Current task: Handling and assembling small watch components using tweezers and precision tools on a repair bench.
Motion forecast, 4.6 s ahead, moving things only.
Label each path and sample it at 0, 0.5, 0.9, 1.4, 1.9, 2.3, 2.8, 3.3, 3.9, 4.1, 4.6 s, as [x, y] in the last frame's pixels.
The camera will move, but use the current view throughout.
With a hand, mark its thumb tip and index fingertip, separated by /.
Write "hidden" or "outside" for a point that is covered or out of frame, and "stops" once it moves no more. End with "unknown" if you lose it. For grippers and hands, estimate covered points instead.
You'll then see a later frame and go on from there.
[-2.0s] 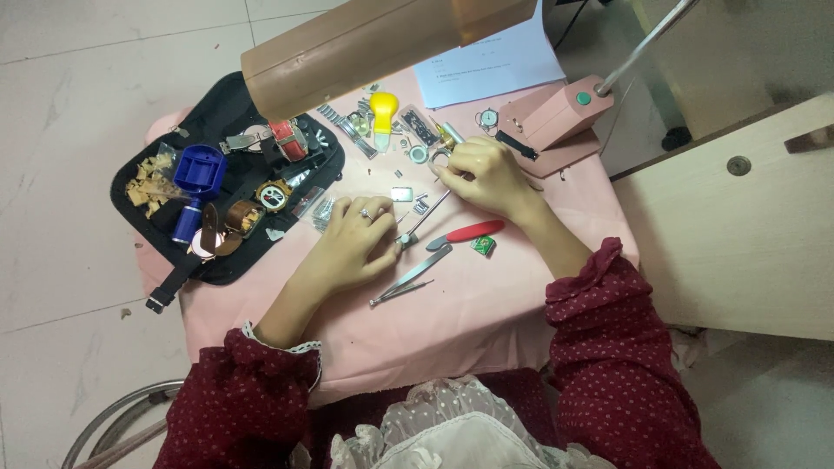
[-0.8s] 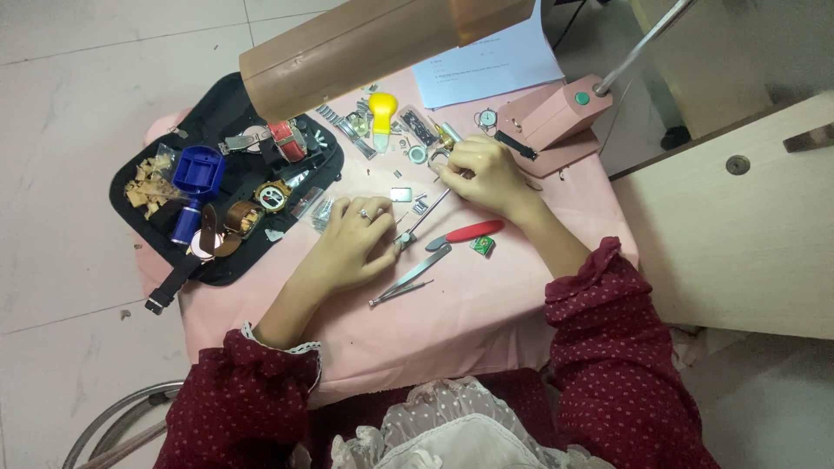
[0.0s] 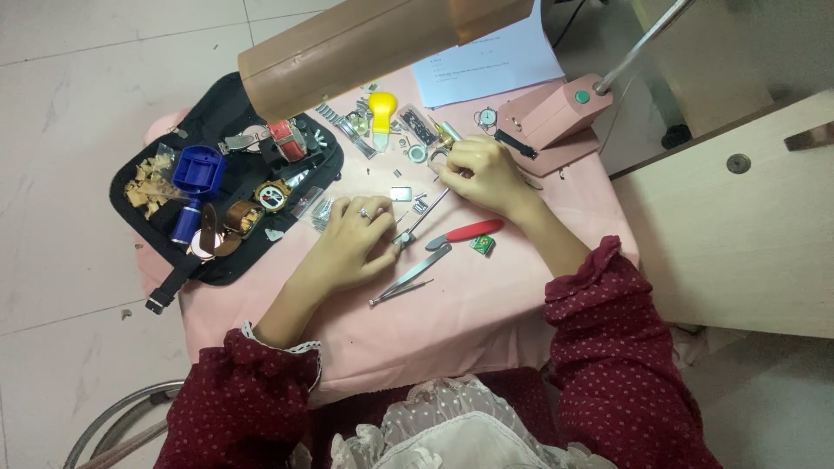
silver button cell battery: [405, 237] [404, 239] [405, 240] [407, 241] [405, 235] [409, 231] [404, 235] [403, 222] [407, 225] [405, 219] [404, 218]
left hand: [394, 249]/[387, 235] [396, 248]/[388, 235] [399, 251]/[391, 233] [397, 257]/[395, 229] [397, 258]/[394, 231] [397, 258]/[395, 229] [396, 258]/[393, 229] [397, 254]/[397, 225] [400, 247]/[398, 234] [402, 249]/[400, 232] [394, 255]/[398, 220]
right hand: [435, 164]/[459, 178] [435, 166]/[459, 180] [435, 167]/[459, 180] [434, 167]/[457, 180] [435, 165]/[459, 178] [434, 162]/[457, 179] [435, 164]/[458, 178] [444, 148]/[466, 169] [448, 147]/[468, 168] stops

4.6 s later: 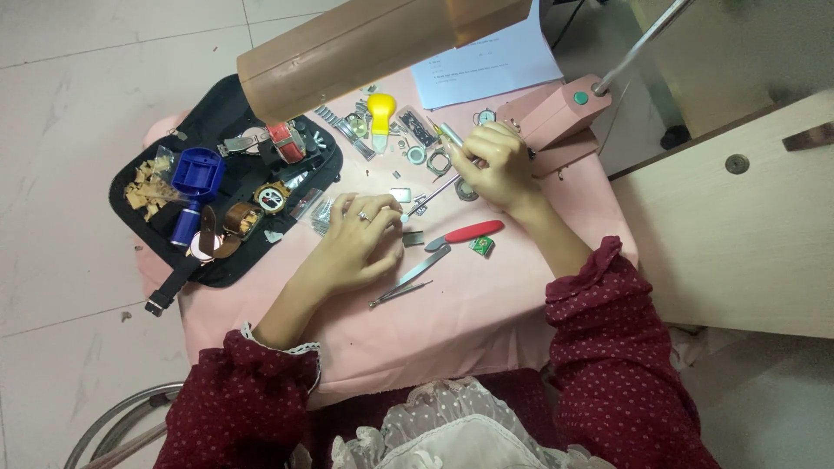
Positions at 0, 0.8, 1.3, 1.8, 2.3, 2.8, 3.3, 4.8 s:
small rectangular watch module: [413, 238] [405, 231] [402, 226] [404, 227] [401, 227] stops
left hand: [394, 256]/[398, 222] [400, 238]/[397, 227] stops
right hand: [452, 143]/[471, 165] [447, 144]/[471, 167] [446, 145]/[470, 166] [448, 145]/[471, 165] [438, 153]/[460, 174] [439, 152]/[461, 172] [438, 156]/[460, 171] [445, 156]/[465, 173]

